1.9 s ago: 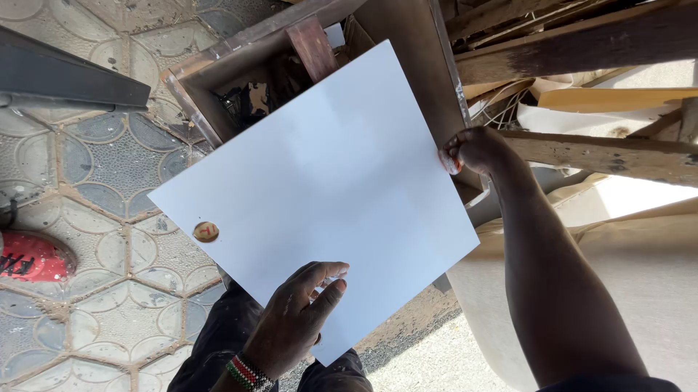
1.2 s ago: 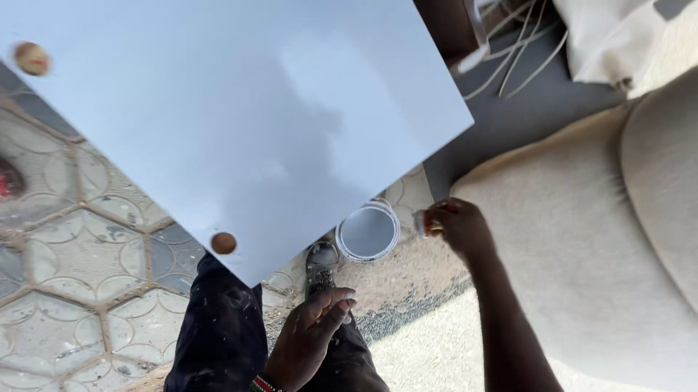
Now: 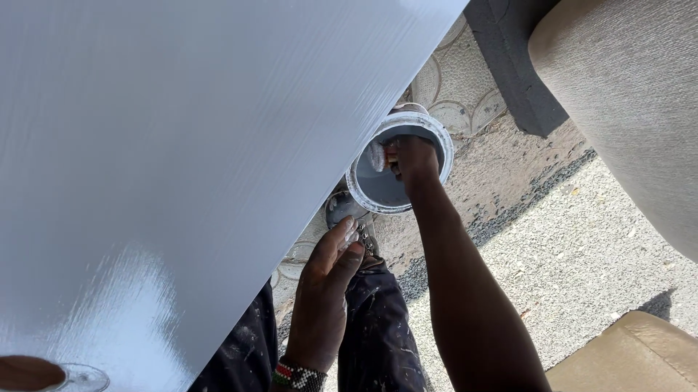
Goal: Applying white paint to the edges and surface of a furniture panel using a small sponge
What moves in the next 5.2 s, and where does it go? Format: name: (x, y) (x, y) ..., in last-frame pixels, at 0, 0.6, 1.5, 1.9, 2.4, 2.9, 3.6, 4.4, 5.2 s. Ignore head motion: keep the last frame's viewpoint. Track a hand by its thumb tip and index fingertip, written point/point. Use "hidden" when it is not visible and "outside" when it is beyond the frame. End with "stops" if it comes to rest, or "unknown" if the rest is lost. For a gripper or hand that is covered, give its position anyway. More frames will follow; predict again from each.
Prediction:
small paint-soaked sponge: (381, 156) (372, 175) (572, 219) hidden hidden hidden hidden hidden hidden
left hand: (354, 246)/(352, 216) (355, 244)/(356, 219) outside/(444, 387) unknown
right hand: (403, 148)/(392, 161) (390, 162)/(388, 161) (629, 244)/(533, 187) unknown

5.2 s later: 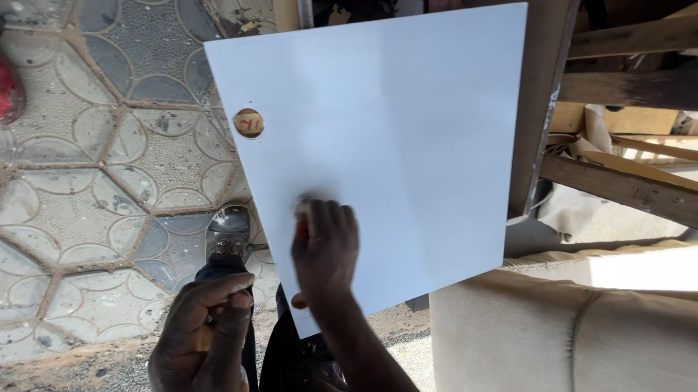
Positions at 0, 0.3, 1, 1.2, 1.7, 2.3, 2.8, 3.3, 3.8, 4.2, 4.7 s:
small paint-soaked sponge: (304, 213) (479, 166) (519, 236) (503, 279) (452, 287) (290, 375) (353, 317) (358, 268) (358, 281) (353, 293) (353, 298)
left hand: (240, 297)/(249, 281) (353, 292)/(361, 282) (442, 314)/(448, 309) (448, 320)/(450, 316) (320, 331)/(323, 320) outside (325, 363)/(329, 353) (327, 325)/(339, 312) (316, 319)/(329, 309) (307, 317)/(323, 307) (296, 315)/(312, 304)
right hand: (304, 213)/(300, 215) (485, 166)/(478, 168) (525, 244)/(529, 246) (503, 272)/(503, 271) (455, 296)/(460, 298) (299, 369)/(295, 376) (357, 317)/(348, 326) (353, 270)/(355, 266) (368, 282)/(370, 281) (358, 291)/(351, 289) (362, 298)/(357, 297)

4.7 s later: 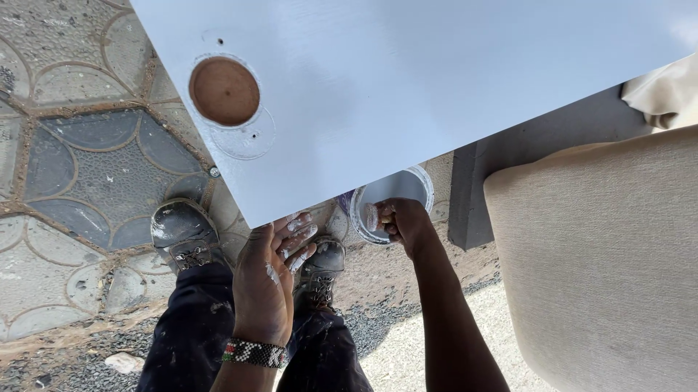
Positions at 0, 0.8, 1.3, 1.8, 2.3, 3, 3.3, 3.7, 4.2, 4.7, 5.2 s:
small paint-soaked sponge: (373, 218) (317, 169) (355, 164) (499, 104) (340, 110) (123, 66) outside hidden outside outside (145, 116)
left hand: (265, 222)/(298, 210) (160, 186)/(236, 183) (136, 183)/(233, 167) (127, 180)/(242, 164) (105, 152)/(243, 135) (143, 153)/(245, 151) (88, 153)/(229, 145) (105, 170)/(245, 167) (106, 185)/(211, 153) (100, 213)/(195, 167) (174, 228)/(272, 189)
right hand: (388, 216)/(379, 214) (306, 183)/(333, 150) (344, 157)/(350, 151) (500, 91)/(500, 95) (337, 99)/(348, 95) (109, 57)/(130, 65) outside/(74, 8) unknown

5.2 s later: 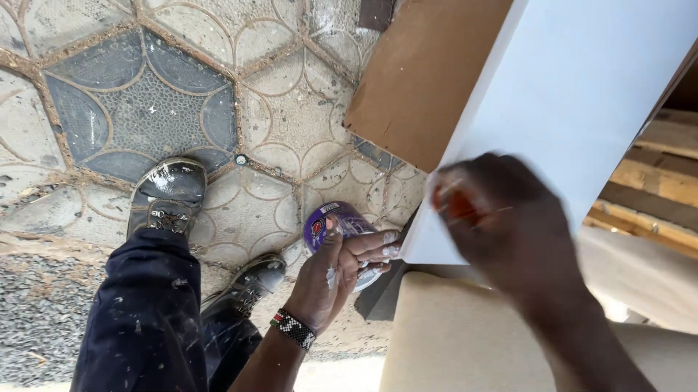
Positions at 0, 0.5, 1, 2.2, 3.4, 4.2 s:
small paint-soaked sponge: (449, 198) (425, 283) (545, 269) (433, 273) (338, 306) (364, 306)
left hand: (330, 223)/(395, 233) (347, 223)/(403, 237) (419, 256)/(442, 265) (327, 198)/(376, 214) (304, 203)/(369, 213) (334, 269)/(337, 271)
right hand: (448, 199)/(437, 193) (423, 302)/(433, 284) (550, 279)/(553, 266) (439, 284)/(438, 283) (344, 304)/(345, 296) (367, 315)/(367, 314)

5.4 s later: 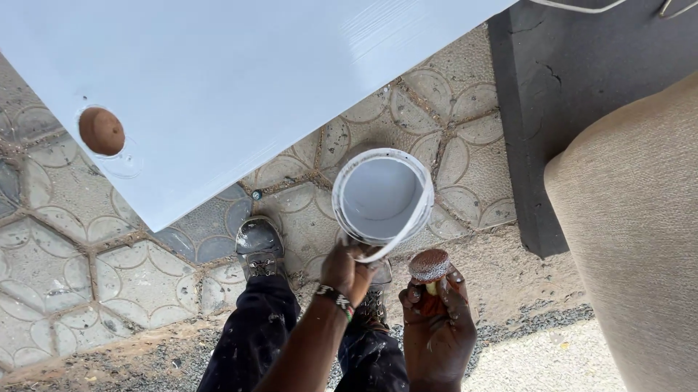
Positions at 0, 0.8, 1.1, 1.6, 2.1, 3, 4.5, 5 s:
small paint-soaked sponge: (430, 270) (394, 265) (380, 270) (379, 285) (339, 382) outside (321, 256) (333, 213)
purple paint bucket with white rim: (382, 197) (347, 201) (352, 205) (319, 223) (265, 285) (167, 341) (330, 221) (330, 221)
left hand: (368, 249)/(370, 228) (319, 250)/(319, 217) (317, 253)/(323, 226) (283, 271)/(288, 238) (239, 367)/(241, 331) outside/(149, 375) (237, 313)/(266, 305) (179, 209)/(211, 205)
right hand: (443, 284)/(446, 275) (410, 283)/(415, 268) (397, 286)/(397, 264) (395, 301)/(392, 277) outside/(354, 368) outside/(264, 385) (314, 267)/(332, 246) (333, 212)/(339, 221)

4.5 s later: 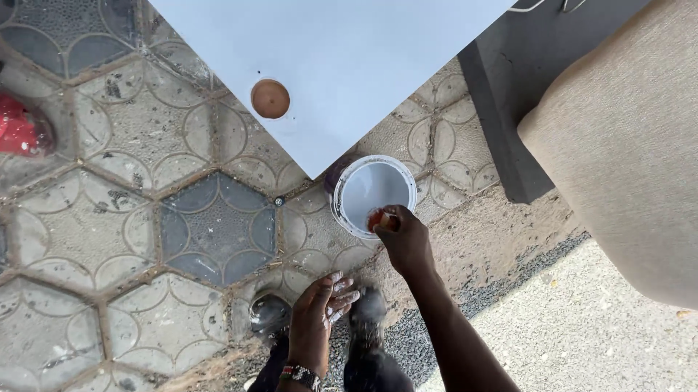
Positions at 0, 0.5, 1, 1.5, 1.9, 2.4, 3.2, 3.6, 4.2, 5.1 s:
small paint-soaked sponge: (378, 221) (360, 197) (356, 196) (359, 205) (356, 216) (356, 213) (369, 220) (361, 215) (359, 220) (377, 158)
left hand: (326, 281)/(342, 274) (266, 191)/(281, 190) (209, 129)/(257, 132) (199, 124)/(271, 121) (188, 117)/(268, 108) (190, 124)/(269, 115) (201, 122)/(272, 118) (207, 122)/(275, 113) (212, 120)/(278, 114) (193, 135)/(267, 115)
right hand: (377, 230)/(384, 212) (360, 197)/(367, 203) (356, 189)/(359, 193) (360, 200)/(358, 198) (362, 207)/(362, 210) (365, 211)/(365, 210) (375, 224)/(369, 222) (371, 216)/(370, 216) (371, 219)/(365, 219) (386, 164)/(389, 156)

